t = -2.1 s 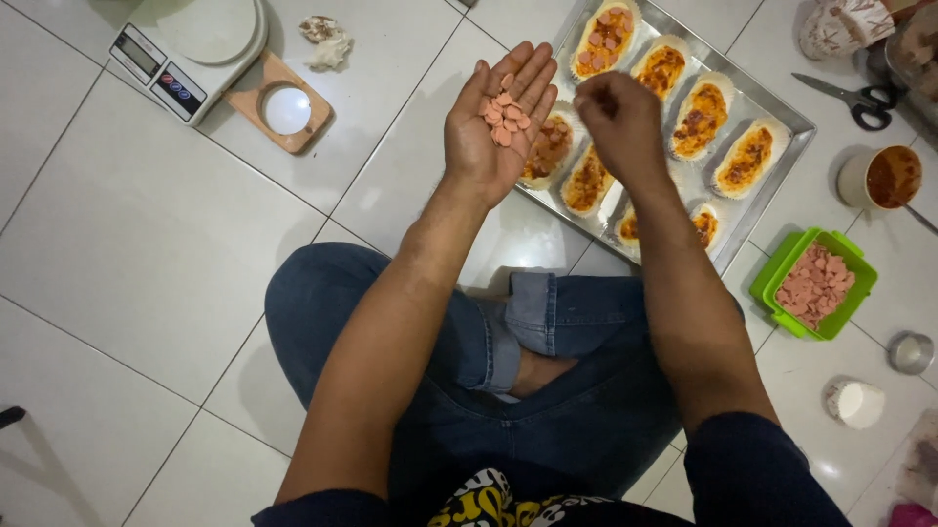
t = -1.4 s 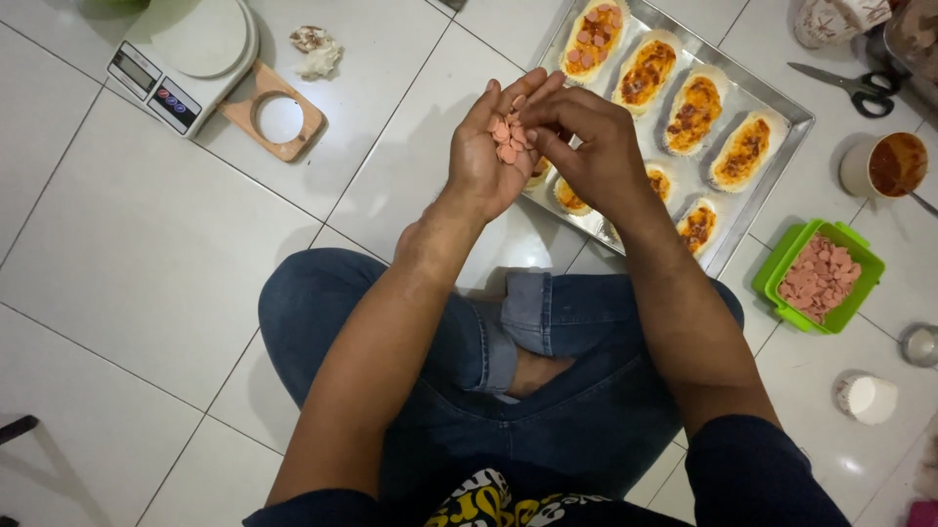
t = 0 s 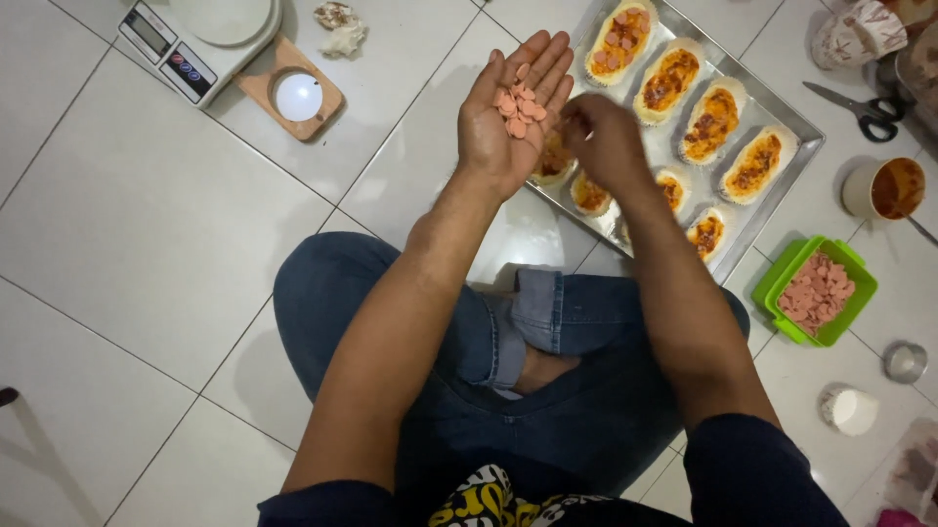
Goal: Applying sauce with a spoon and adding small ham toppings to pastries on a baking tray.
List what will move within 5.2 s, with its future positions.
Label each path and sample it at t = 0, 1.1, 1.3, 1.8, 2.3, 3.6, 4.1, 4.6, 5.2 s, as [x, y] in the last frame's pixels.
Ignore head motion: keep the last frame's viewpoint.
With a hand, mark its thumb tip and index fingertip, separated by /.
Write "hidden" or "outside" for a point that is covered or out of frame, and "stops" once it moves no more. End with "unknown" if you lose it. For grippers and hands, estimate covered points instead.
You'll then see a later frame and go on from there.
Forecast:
handful of pink ham slices: [519, 107] [536, 138] [522, 135] [518, 138] [515, 136] [564, 189] [536, 175] stops
left hand: [496, 59]/[548, 35] [520, 93]/[568, 73] [503, 92]/[550, 70] [499, 94]/[544, 72] [491, 91]/[541, 68] [563, 145]/[598, 145] [524, 128]/[563, 123] [522, 126]/[561, 119] [526, 133]/[565, 122]
right hand: [566, 144]/[567, 126] [636, 149]/[637, 134] [625, 183]/[622, 172] [591, 203]/[584, 192] [599, 204]/[593, 196] [594, 199]/[597, 189] [606, 189]/[607, 173] [599, 181]/[599, 173] [615, 200]/[612, 188]

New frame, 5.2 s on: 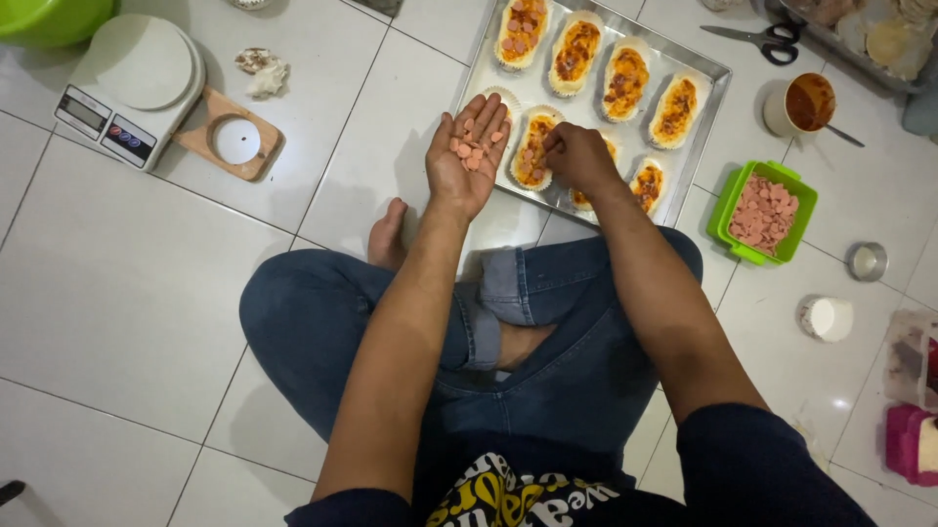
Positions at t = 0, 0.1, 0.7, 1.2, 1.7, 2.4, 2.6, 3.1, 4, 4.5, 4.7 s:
handful of pink ham slices: [471, 149] [470, 149] [476, 153] [479, 163] [475, 161] [478, 161] stops
left hand: [445, 114]/[482, 96] [445, 114]/[482, 97] [450, 112]/[487, 100] [456, 114]/[493, 107] [454, 117]/[489, 108] [461, 120]/[502, 112] [466, 120]/[507, 113] [463, 118]/[502, 109] stops
right hand: [551, 163]/[546, 152] [550, 161]/[549, 150] [550, 134]/[547, 120] [524, 148]/[523, 137] [531, 149]/[534, 142] [492, 171]/[490, 154] [502, 160]/[493, 147] [553, 134]/[546, 129] [561, 142]/[562, 131] [555, 146]/[559, 137] [570, 121]/[568, 119]

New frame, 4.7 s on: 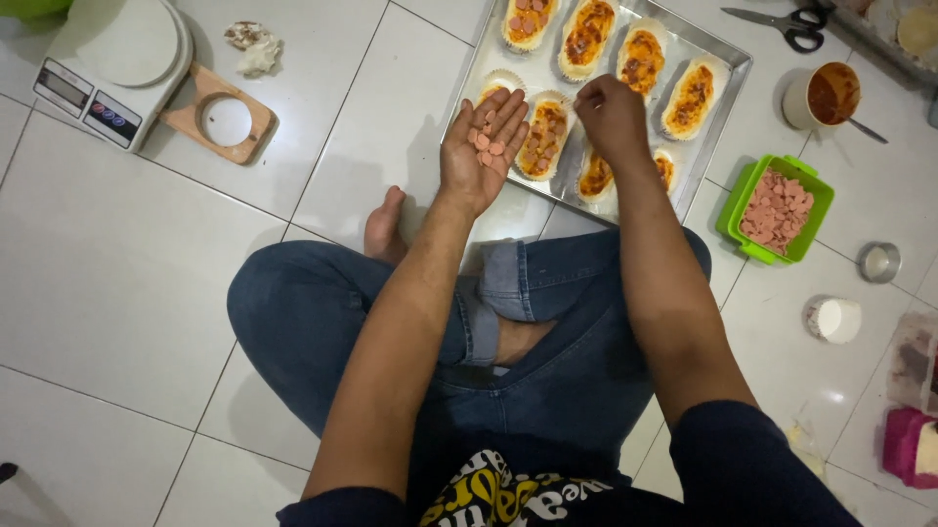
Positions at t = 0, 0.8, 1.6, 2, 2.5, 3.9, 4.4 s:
left hand: [465, 101]/[507, 91] [475, 100]/[523, 103] [463, 104]/[509, 94] stops
right hand: [580, 106]/[579, 103] [522, 127]/[513, 116] [554, 119]/[550, 115] [543, 98]/[540, 93] [509, 135]/[503, 124] [577, 111]/[573, 106] [579, 112]/[577, 103]

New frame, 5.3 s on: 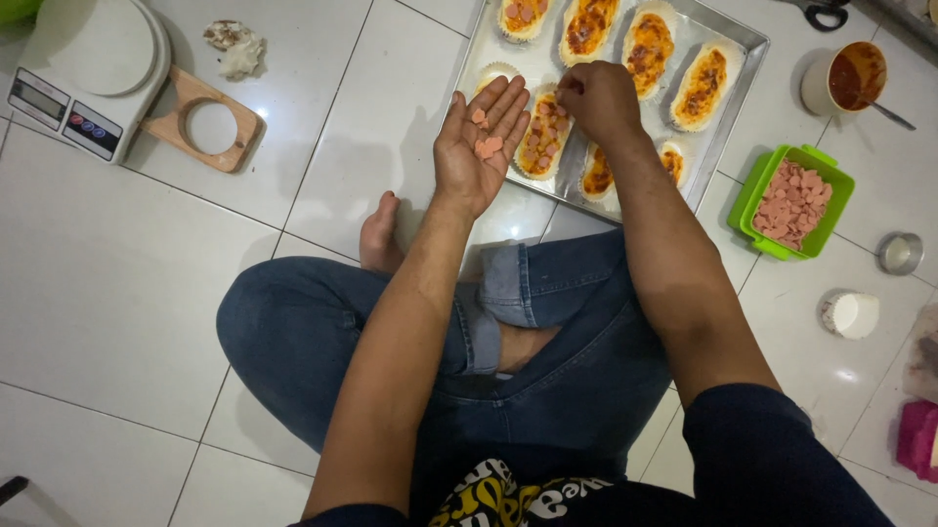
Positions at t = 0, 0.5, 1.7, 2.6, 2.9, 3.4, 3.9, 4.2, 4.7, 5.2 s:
handful of pink ham slices: [487, 142] [485, 142] [485, 144] [499, 148] [510, 157] [537, 195] [506, 152] [505, 132] [502, 112] [495, 111]
left hand: [454, 95]/[505, 78] [452, 95]/[502, 79] [452, 98]/[503, 78] [470, 101]/[524, 85] [478, 105]/[540, 94] [518, 140]/[582, 135] [483, 99]/[547, 82] [486, 73]/[560, 62] [478, 58]/[547, 38] [469, 53]/[540, 31]
right hand: [563, 97]/[564, 89] [559, 101]/[560, 91] [600, 183]/[598, 176] [579, 142]/[579, 132] [506, 180]/[503, 160] [543, 210]/[548, 195] [608, 194]/[607, 181] [574, 186]/[572, 175] [570, 173]/[570, 162] [583, 160]/[578, 145]

